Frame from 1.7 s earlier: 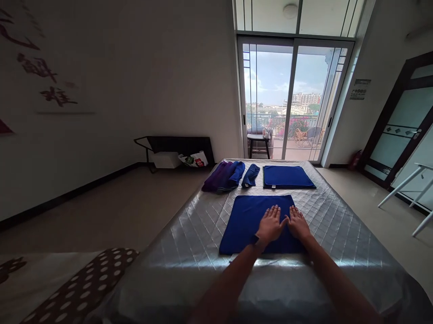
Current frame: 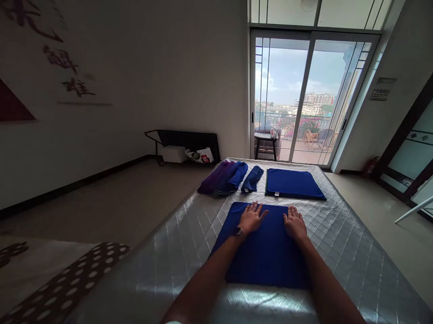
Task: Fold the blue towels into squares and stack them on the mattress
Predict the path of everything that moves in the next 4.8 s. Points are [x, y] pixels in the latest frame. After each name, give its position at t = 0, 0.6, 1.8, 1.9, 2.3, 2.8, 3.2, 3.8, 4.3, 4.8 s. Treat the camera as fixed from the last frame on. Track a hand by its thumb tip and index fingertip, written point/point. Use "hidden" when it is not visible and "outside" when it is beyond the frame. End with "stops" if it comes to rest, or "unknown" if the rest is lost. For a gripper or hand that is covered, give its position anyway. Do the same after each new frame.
left hand: [265, 212]/[262, 203] [245, 207]/[237, 200] [244, 209]/[238, 200] [245, 208]/[237, 200] [279, 213]/[275, 204] [261, 211]/[259, 203] [260, 209]/[256, 201] unknown
right hand: [284, 213]/[289, 206] [285, 213]/[289, 205] [285, 213]/[289, 206] [284, 213]/[289, 206] [285, 214]/[289, 206] [290, 212]/[292, 205] [295, 207]/[295, 205] [296, 207]/[294, 202] [285, 211]/[289, 203] [284, 211]/[288, 204]

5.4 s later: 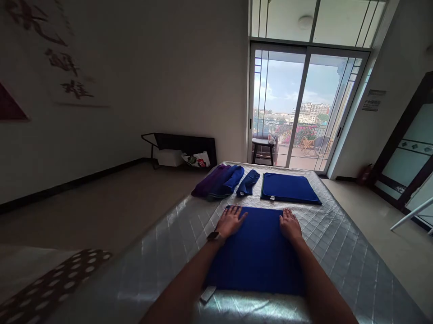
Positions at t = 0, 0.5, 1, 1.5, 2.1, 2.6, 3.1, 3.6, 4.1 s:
left hand: [246, 214]/[243, 206] [239, 213]/[234, 204] [239, 213]/[234, 204] [271, 231]/[271, 220] [228, 235]/[227, 222] [231, 237]/[227, 222] [288, 261]/[288, 242] [222, 265]/[228, 250] [200, 287]/[204, 285]
right hand: [280, 215]/[283, 208] [281, 216]/[284, 208] [281, 224]/[285, 215] [281, 227]/[284, 216] [280, 224]/[285, 215] [282, 257]/[287, 241] [283, 264]/[284, 244] [281, 260]/[285, 243] [307, 297]/[298, 298]

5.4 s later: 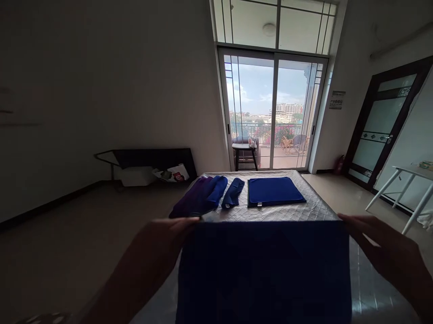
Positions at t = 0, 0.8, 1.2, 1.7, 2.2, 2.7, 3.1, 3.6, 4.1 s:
blue towel: [265, 274] [273, 173] [274, 187] stops
blue towel: [233, 193] [233, 193] [233, 193] [233, 193] [232, 190] [225, 184] [224, 260] [260, 317] [261, 309]
right hand: [347, 230]/[334, 216] [301, 177]/[299, 177] [300, 195]/[297, 194] [299, 197]/[299, 199] [301, 195]/[301, 197] [290, 197]/[290, 200] [229, 272]/[232, 266] [269, 312]/[274, 316] outside/[269, 307]

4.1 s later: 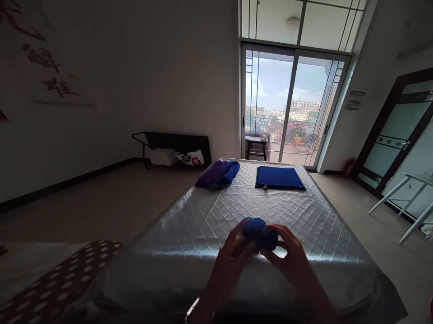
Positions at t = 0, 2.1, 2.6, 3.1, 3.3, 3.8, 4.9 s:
blue towel: [259, 234] hidden [256, 201] [258, 211] [258, 216] [251, 224] [251, 224]

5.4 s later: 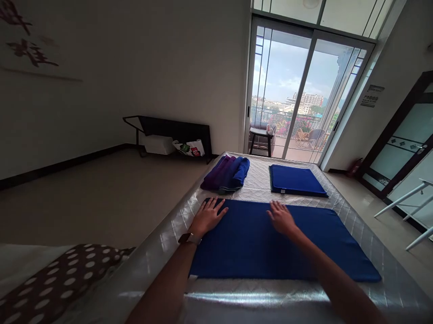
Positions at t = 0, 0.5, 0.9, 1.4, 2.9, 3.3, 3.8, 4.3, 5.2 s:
right hand: [270, 211]/[271, 201] [308, 213]/[311, 206] [323, 214]/[327, 208] [285, 213]/[287, 203] [297, 237]/[301, 223] [312, 241]/[313, 234] [265, 235]/[268, 220] [300, 222]/[300, 213] [330, 213]/[331, 207]

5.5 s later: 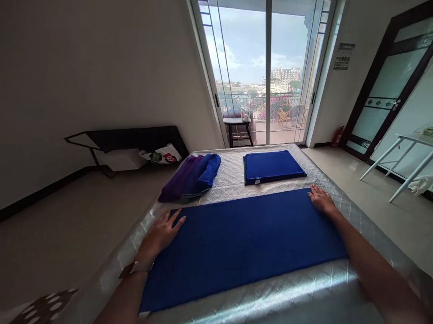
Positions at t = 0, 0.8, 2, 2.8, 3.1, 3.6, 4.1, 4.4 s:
blue towel: [247, 243] [247, 243] [242, 238] [226, 241] [203, 249] [209, 250] [195, 245] [236, 200]
left hand: [181, 220]/[180, 209] [207, 212]/[209, 206] unknown
right hand: [307, 192]/[309, 185] [310, 188]/[307, 187] [312, 187]/[306, 186] [222, 176]/[218, 176] [172, 198]/[163, 201] [170, 209]/[165, 212] [197, 170]/[197, 170] [271, 124]/[272, 122]

